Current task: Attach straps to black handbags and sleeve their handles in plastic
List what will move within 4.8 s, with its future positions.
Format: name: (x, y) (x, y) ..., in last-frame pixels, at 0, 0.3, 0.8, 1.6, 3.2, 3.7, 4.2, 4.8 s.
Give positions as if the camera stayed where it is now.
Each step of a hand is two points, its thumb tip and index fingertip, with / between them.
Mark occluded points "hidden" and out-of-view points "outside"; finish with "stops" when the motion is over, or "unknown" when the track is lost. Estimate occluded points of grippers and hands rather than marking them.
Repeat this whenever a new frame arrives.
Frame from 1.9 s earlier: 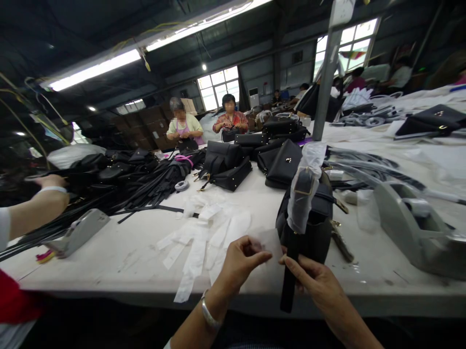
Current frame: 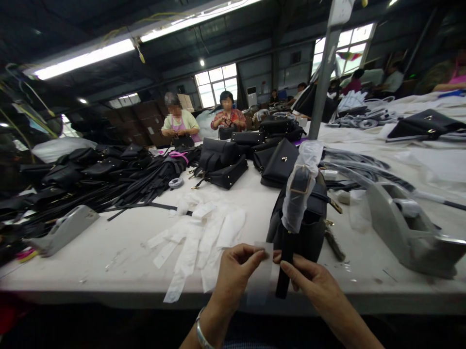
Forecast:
translucent plastic sleeve: (260, 273) (250, 289) (255, 316) (261, 308) (281, 238) (281, 242) (285, 245) (279, 244)
left hand: (266, 253)/(265, 256) (255, 289)/(245, 288) (260, 312)/(257, 307) (264, 277)/(268, 283) (274, 244)/(283, 244) (280, 263)/(285, 251) (286, 250)/(288, 260) (286, 254)/(275, 244)
right hand: (280, 263)/(272, 260) (282, 263)/(275, 261) (278, 257)/(275, 255) (277, 257)/(272, 252) (278, 235)/(281, 238) (280, 243)/(280, 247) (285, 250)/(286, 258) (440, 218)/(426, 234)

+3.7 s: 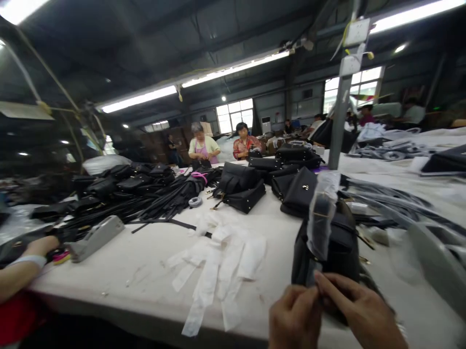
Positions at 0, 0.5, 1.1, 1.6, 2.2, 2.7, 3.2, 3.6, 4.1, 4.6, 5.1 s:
black handbag with wrapped handle: (326, 252) (339, 256) (332, 263) (330, 265) (328, 267) (327, 257) (325, 253) (323, 254) (324, 256) (325, 266) (329, 248)
translucent plastic sleeve: (315, 278) (321, 283) (313, 281) (313, 282) (314, 283) (313, 286) (314, 287) (320, 293) (317, 302) (327, 289) hidden
left hand: (317, 303)/(320, 291) (324, 289)/(324, 303) (323, 294)/(307, 281) unknown
right hand: (315, 280)/(314, 285) (322, 289)/(322, 299) outside outside outside (313, 268)/(323, 297) (319, 281)/(320, 300) (313, 287)/(307, 285) (312, 295)/(310, 290) (336, 166)/(317, 181) (357, 126)/(332, 153)

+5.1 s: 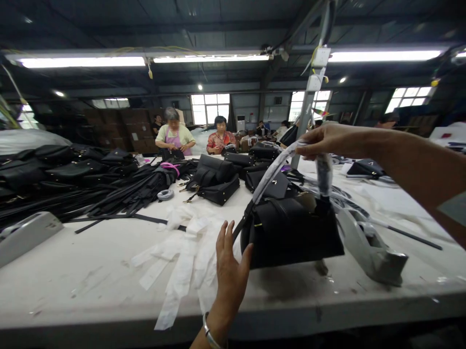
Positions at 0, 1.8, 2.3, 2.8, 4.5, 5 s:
black handbag with wrapped handle: (293, 229) hidden hidden (290, 247) (287, 251) (287, 251)
left hand: (245, 244)/(232, 223) (220, 214)/(217, 211) (222, 212)/(220, 208) (228, 233)/(228, 233) (217, 231)/(223, 231) (223, 215)/(222, 213)

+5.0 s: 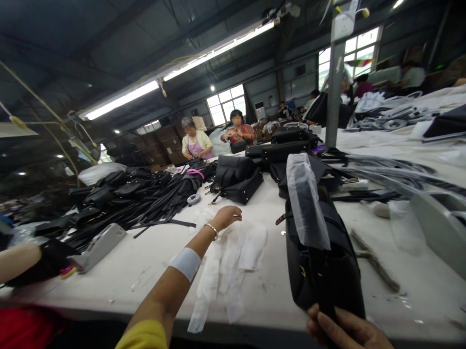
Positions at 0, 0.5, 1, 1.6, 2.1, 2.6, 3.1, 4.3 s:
black handbag with wrapped handle: (322, 261) (320, 261) (319, 262) (314, 264) (315, 264) (311, 253) (305, 245) (305, 254)
translucent plastic sleeve: (234, 229) (237, 259) (294, 345) outside outside (306, 335) (305, 306) (306, 329)
left hand: (244, 216)/(244, 213) (250, 224)/(249, 219) (295, 306)/(292, 299) outside/(284, 342) outside/(287, 332) (307, 294)/(304, 284) (287, 260)/(290, 253) (293, 306)/(300, 297)

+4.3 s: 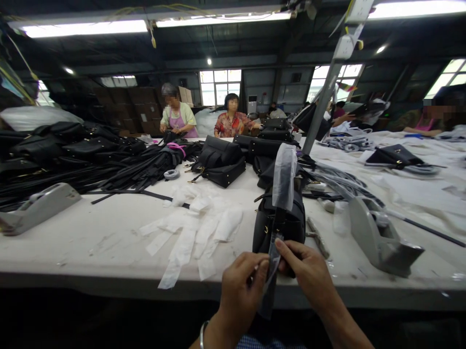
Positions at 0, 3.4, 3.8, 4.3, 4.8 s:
translucent plastic sleeve: (270, 276) (273, 252) (274, 252) (274, 257) (275, 262)
left hand: (264, 261)/(270, 256) (277, 255)/(269, 257) (276, 255)/(271, 259) unknown
right hand: (275, 241)/(277, 262) (308, 261)/(303, 270) (281, 250)/(281, 263) unknown

